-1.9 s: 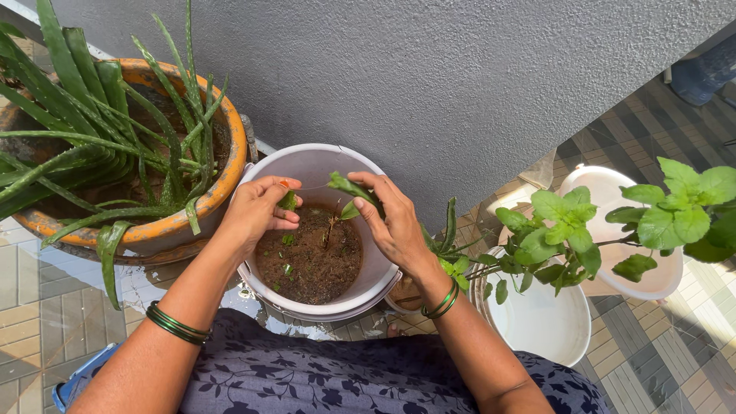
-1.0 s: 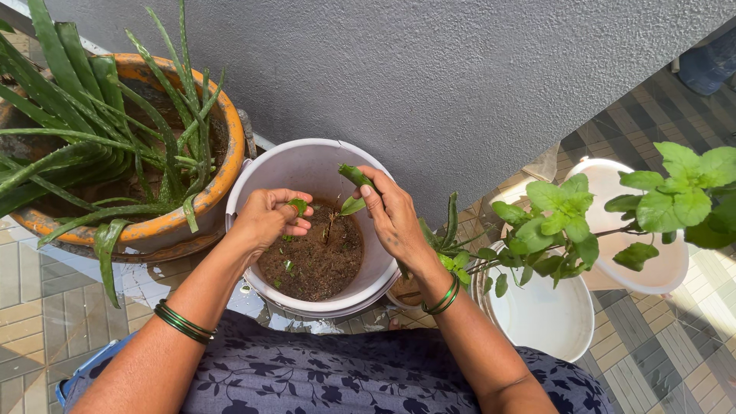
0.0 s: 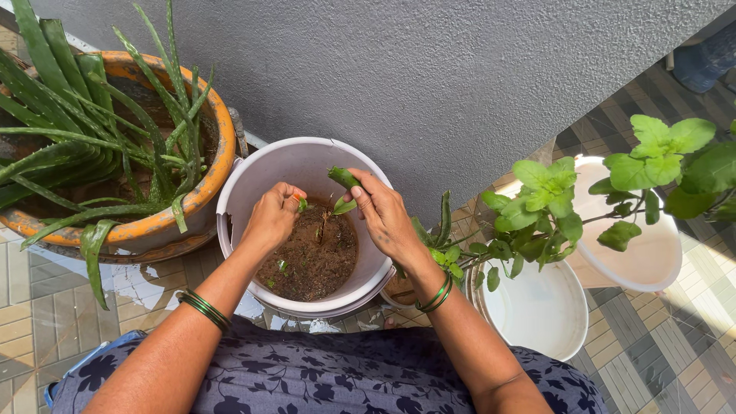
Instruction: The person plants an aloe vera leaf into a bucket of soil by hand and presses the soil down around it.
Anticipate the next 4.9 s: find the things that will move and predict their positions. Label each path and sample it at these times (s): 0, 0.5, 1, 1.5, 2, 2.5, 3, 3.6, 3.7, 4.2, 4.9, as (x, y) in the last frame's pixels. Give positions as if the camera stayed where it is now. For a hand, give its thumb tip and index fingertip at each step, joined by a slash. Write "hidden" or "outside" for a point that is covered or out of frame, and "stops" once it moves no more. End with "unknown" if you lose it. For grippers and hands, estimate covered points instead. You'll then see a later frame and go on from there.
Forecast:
long aloe vera leaf: (351, 183) (350, 181) (350, 183) (358, 179) (370, 177) (376, 158) (367, 149) (357, 146) (357, 147) (346, 162) (333, 186)
small aloe leaf piece: (302, 205) (293, 195) (294, 209) (296, 222) (278, 223) (273, 220) (283, 225) hidden hidden hidden hidden
left hand: (296, 197)/(303, 200) (302, 197)/(309, 205) (309, 202)/(301, 228) (307, 223)/(292, 239) (288, 227)/(293, 224) (286, 219)/(292, 219) (282, 228)/(295, 225) (293, 222)/(302, 229) (292, 224)/(304, 224) (301, 231)/(305, 225) (301, 209)/(302, 200)
right hand: (353, 187)/(342, 170) (353, 186)/(342, 171) (353, 187)/(343, 171) (361, 181)/(348, 169) (366, 185)/(362, 164) (373, 163)/(366, 148) (366, 154)/(358, 139) (360, 152)/(352, 138) (360, 152)/(351, 138) (345, 170)/(338, 150) (320, 204)/(316, 174)

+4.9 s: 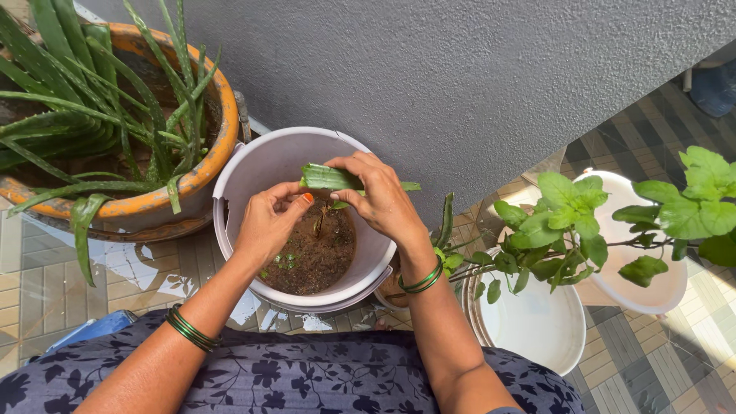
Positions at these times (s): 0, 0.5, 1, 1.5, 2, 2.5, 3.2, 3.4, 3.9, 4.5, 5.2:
long aloe vera leaf: (343, 179) (323, 186) (322, 187) (319, 188) (313, 182) (323, 171) (306, 176) (301, 178) (294, 182) (298, 179) (289, 183)
left hand: (307, 200)/(309, 191) (286, 190)/(297, 188) (280, 188)/(292, 187) (278, 188)/(288, 191) (284, 188)/(293, 191) (281, 184)/(294, 197) (272, 177)/(283, 178) (270, 177)/(280, 176) (265, 180)/(273, 178) (270, 180)/(276, 174) (261, 176)/(272, 173)
right hand: (329, 197)/(327, 165) (315, 204)/(310, 171) (313, 204)/(306, 170) (308, 205)/(301, 168) (312, 190)/(303, 177) (326, 175)/(316, 176) (310, 183)/(301, 165) (303, 190)/(294, 164) (297, 199)/(287, 166) (301, 185)/(291, 179) (289, 191)/(278, 171)

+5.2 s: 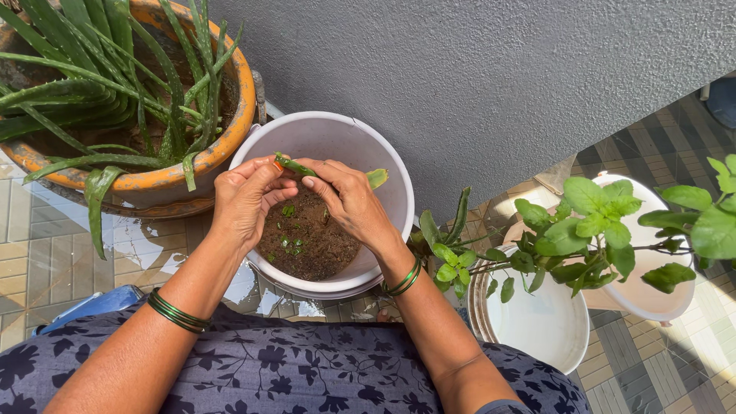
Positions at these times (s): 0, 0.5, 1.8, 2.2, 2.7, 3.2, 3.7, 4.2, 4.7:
long aloe vera leaf: (304, 170) (294, 173) (300, 172) (310, 180) (319, 200) stops
left hand: (274, 162)/(285, 160) (268, 161)/(277, 162) (276, 166)/(282, 162) (281, 165)/(287, 162) (286, 170)/(291, 169) (287, 170)/(295, 170) (286, 172)/(289, 175) (290, 178)/(291, 184) (293, 179)/(294, 189)
right hand: (305, 179)/(294, 158) (296, 182)/(286, 162) (301, 177)/(309, 183) (308, 169)/(295, 183) (316, 171)/(298, 194) (319, 174)/(310, 200) (314, 178)/(307, 204) (313, 184)/(307, 207) (315, 186)/(305, 203)

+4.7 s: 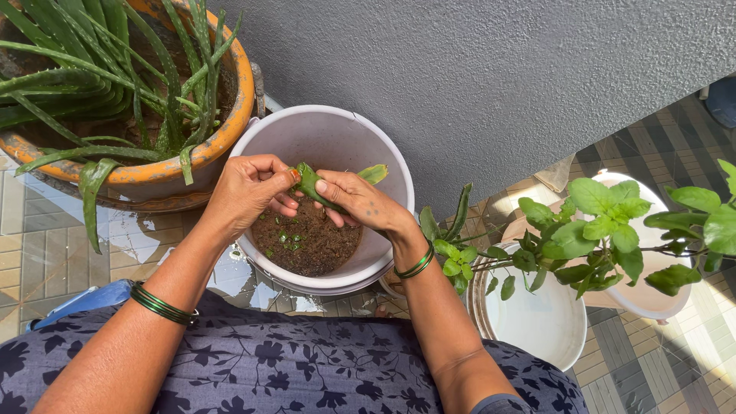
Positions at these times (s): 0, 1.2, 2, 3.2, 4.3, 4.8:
long aloe vera leaf: (319, 195) (320, 199) (319, 164) (299, 160) (290, 161) (292, 161)
small aloe leaf piece: hidden hidden (285, 157) (276, 158) (273, 156) (275, 169)
left hand: (293, 174)/(294, 184) (287, 165)/(291, 171) (281, 160)/(289, 166) (281, 160)/(288, 164) (272, 157)/(285, 158) (270, 153)/(285, 153)
right hand: (316, 182)/(306, 199) (316, 176)/(307, 191) (327, 158)/(304, 152) (308, 168)/(293, 156) (299, 173)/(287, 153) (302, 171)/(291, 155)

